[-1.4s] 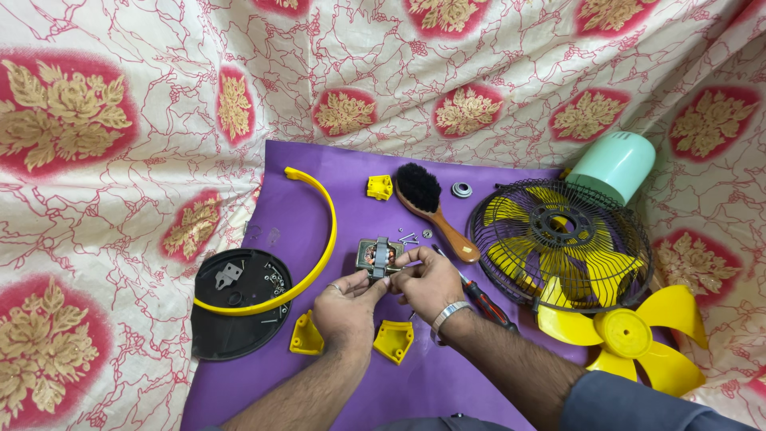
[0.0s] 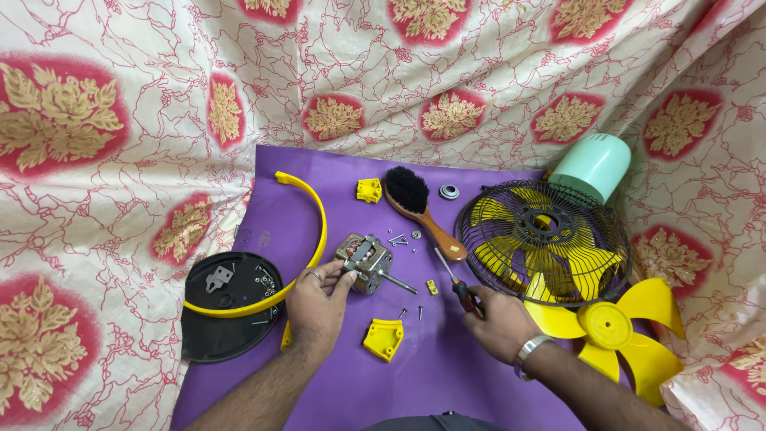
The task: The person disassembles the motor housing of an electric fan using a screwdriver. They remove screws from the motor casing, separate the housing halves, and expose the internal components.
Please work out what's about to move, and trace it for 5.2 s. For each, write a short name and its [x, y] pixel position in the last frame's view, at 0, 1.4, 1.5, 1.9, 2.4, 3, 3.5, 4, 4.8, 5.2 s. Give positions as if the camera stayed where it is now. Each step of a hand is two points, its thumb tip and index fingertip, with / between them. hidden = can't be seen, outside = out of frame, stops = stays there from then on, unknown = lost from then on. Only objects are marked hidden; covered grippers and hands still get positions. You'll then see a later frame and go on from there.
red and black screwdriver: [462, 291] [425, 317] [425, 317] [425, 315] [427, 316] [428, 320] [429, 318] [432, 316] [426, 319] [425, 323]
right hand: [468, 316]/[469, 299] [432, 340]/[442, 319] [436, 347]/[443, 315] [437, 342]/[441, 316] [438, 346]/[448, 312] [449, 340]/[448, 318] [447, 342]/[450, 317] [448, 338]/[446, 311] [439, 346]/[446, 327] [428, 347]/[438, 324]

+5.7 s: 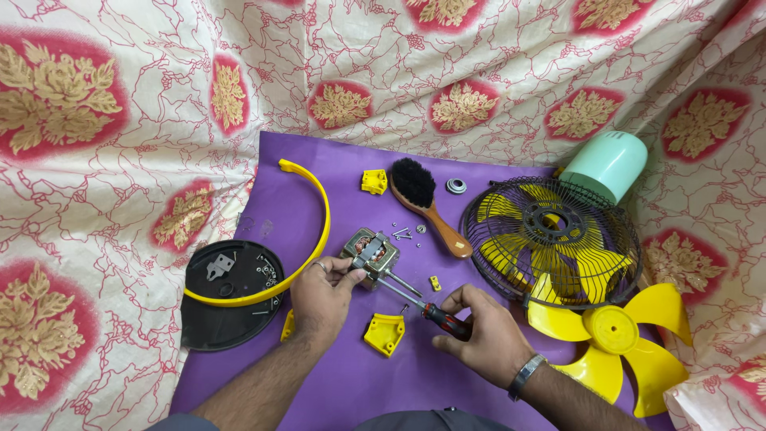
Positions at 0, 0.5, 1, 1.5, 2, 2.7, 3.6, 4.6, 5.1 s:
right hand: [436, 337]/[445, 308] [432, 342]/[445, 314] [436, 342]/[449, 323] [437, 324]/[449, 312] [446, 331]/[453, 316] [450, 314]/[448, 313] [441, 339]/[452, 328] [438, 333]/[443, 329] [442, 318]/[444, 325]

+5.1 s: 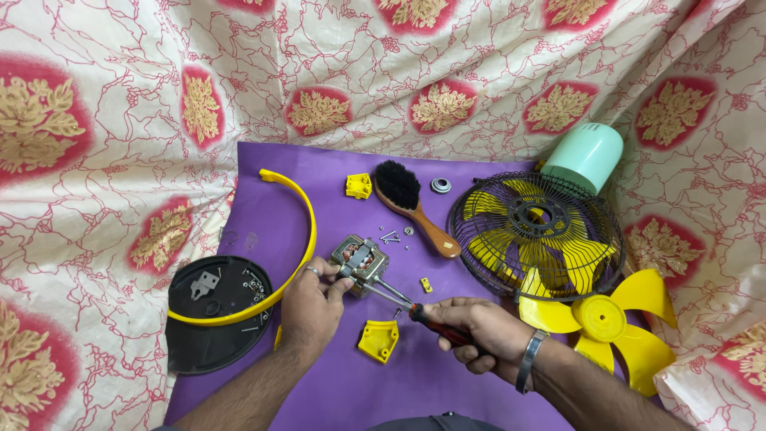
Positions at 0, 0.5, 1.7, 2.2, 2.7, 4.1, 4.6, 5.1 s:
right hand: [432, 317]/[435, 323] [433, 316]/[436, 308] [431, 326]/[437, 304] [432, 340]/[441, 320] [436, 312]/[435, 316] [431, 320]/[441, 333] [432, 320]/[441, 328] [428, 320]/[437, 322]

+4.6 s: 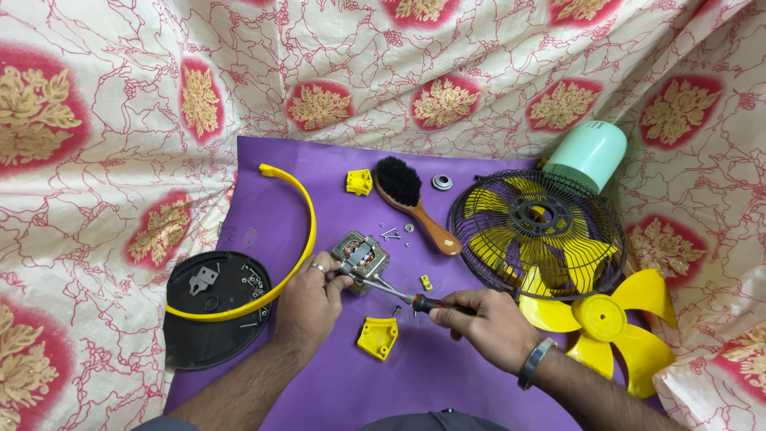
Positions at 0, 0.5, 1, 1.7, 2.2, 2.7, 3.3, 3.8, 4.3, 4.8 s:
right hand: [434, 315]/[442, 323] [429, 315]/[439, 317] [433, 326]/[445, 314] [429, 325]/[437, 312] [433, 327]/[446, 308] [427, 318]/[437, 322] [426, 319]/[434, 322] [432, 315]/[434, 322] [428, 326]/[437, 308] [428, 340]/[440, 321]

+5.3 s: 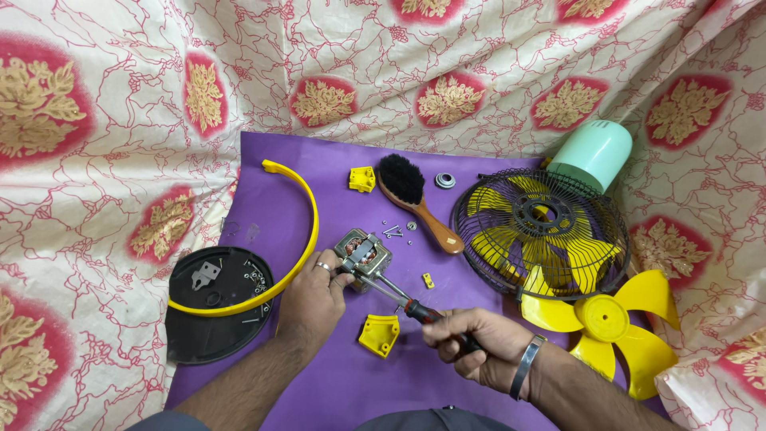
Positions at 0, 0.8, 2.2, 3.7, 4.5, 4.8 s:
right hand: [432, 327]/[436, 323] [429, 336]/[439, 320] [428, 320]/[440, 306] [421, 322]/[437, 306] [428, 316]/[436, 315] [421, 330]/[438, 305]

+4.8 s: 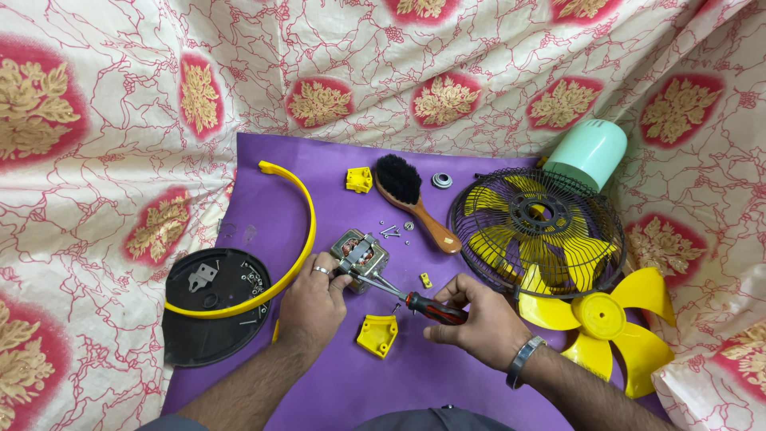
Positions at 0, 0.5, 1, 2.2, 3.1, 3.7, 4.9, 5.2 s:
right hand: [422, 330]/[439, 304] [423, 327]/[439, 304] [423, 321]/[440, 298] [431, 326]/[446, 308] [426, 327]/[437, 307] [418, 321]/[433, 304] [423, 326]/[440, 304] [429, 312]/[439, 323]

